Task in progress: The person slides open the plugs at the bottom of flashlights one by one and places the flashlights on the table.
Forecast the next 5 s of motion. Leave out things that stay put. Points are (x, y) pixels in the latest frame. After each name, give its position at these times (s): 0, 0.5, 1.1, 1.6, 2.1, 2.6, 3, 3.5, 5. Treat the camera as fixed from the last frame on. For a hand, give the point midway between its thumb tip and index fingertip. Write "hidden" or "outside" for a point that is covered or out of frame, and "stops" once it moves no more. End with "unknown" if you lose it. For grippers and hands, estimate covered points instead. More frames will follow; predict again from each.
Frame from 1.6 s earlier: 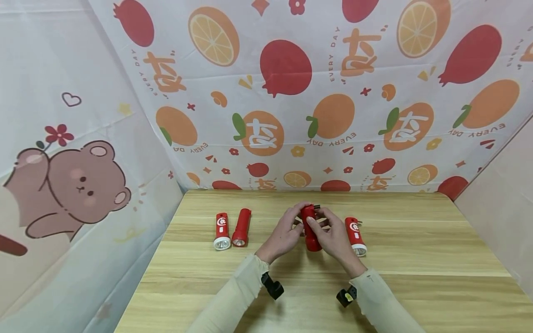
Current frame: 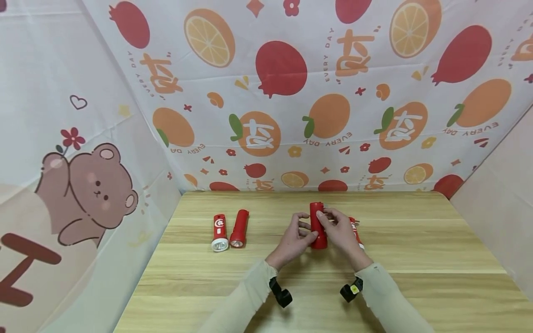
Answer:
plain red flashlight: (318, 226) (322, 226) (323, 228) (324, 230) (324, 232) stops
left hand: (301, 224) (305, 226) (306, 229) (308, 230) (309, 232) (309, 232) (309, 232) (310, 233) (272, 238)
right hand: (305, 212) (310, 211) (311, 217) (311, 223) (310, 225) (315, 225) (316, 224) (315, 225) (296, 209)

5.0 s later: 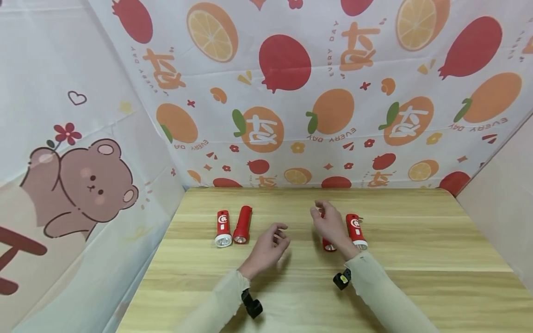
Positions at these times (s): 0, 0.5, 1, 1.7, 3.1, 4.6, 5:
plain red flashlight: (243, 225) (243, 225) (243, 225) (243, 225) (244, 224) (260, 221) (263, 220)
left hand: (275, 234) (239, 229) (211, 231) (187, 240) (173, 249) (202, 239) (224, 234)
right hand: (299, 205) (276, 211) (262, 211) (243, 216) (231, 219) (248, 216) (249, 217)

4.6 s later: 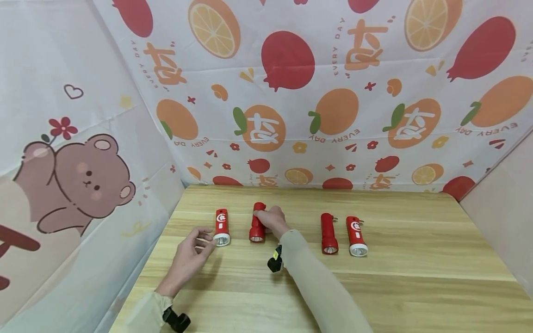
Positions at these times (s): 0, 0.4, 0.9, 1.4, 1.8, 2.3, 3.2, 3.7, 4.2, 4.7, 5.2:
plain red flashlight: (258, 222) (262, 221) (263, 220) (269, 220) (273, 221) (279, 227) (289, 234) (290, 236) (291, 236) (292, 234) (292, 239)
left hand: (200, 238) (221, 234) (241, 226) (251, 224) (256, 225) (261, 231) (264, 226) (270, 220) stops
right hand: (247, 215) (247, 216) (247, 216) (255, 214) (260, 213) (263, 216) (272, 223) (273, 225) stops

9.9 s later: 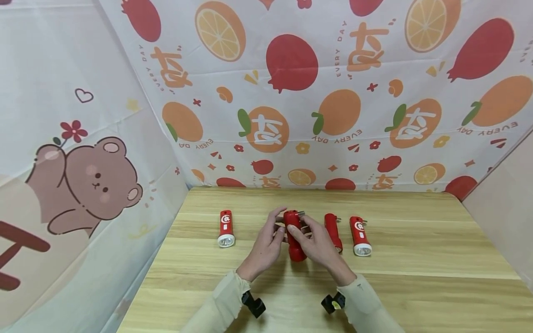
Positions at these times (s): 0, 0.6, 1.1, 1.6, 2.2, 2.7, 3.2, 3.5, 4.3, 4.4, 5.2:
plain red flashlight: (295, 236) (297, 230) (300, 225) (301, 225) (301, 225) (301, 227) (299, 230) (299, 231) (302, 232) stops
left hand: (272, 217) (274, 224) (282, 225) (283, 225) (285, 224) (284, 225) (283, 228) (283, 229) (287, 229) stops
right hand: (275, 225) (279, 219) (282, 214) (284, 214) (287, 216) (286, 218) (286, 222) (286, 224) (286, 226) stops

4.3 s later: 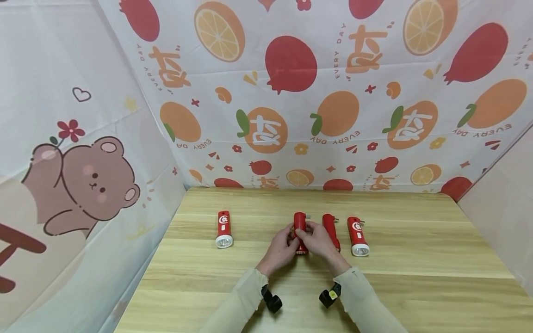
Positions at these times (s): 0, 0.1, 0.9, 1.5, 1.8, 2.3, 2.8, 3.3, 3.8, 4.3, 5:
left hand: (285, 230) (286, 230) (288, 231) (288, 233) (286, 232) (287, 230) (273, 232) (245, 253) (206, 269) (179, 272) (156, 279)
right hand: (285, 226) (285, 227) (283, 229) (283, 231) (284, 230) (290, 224) (288, 213) (264, 213) (242, 218) (225, 223) (210, 228)

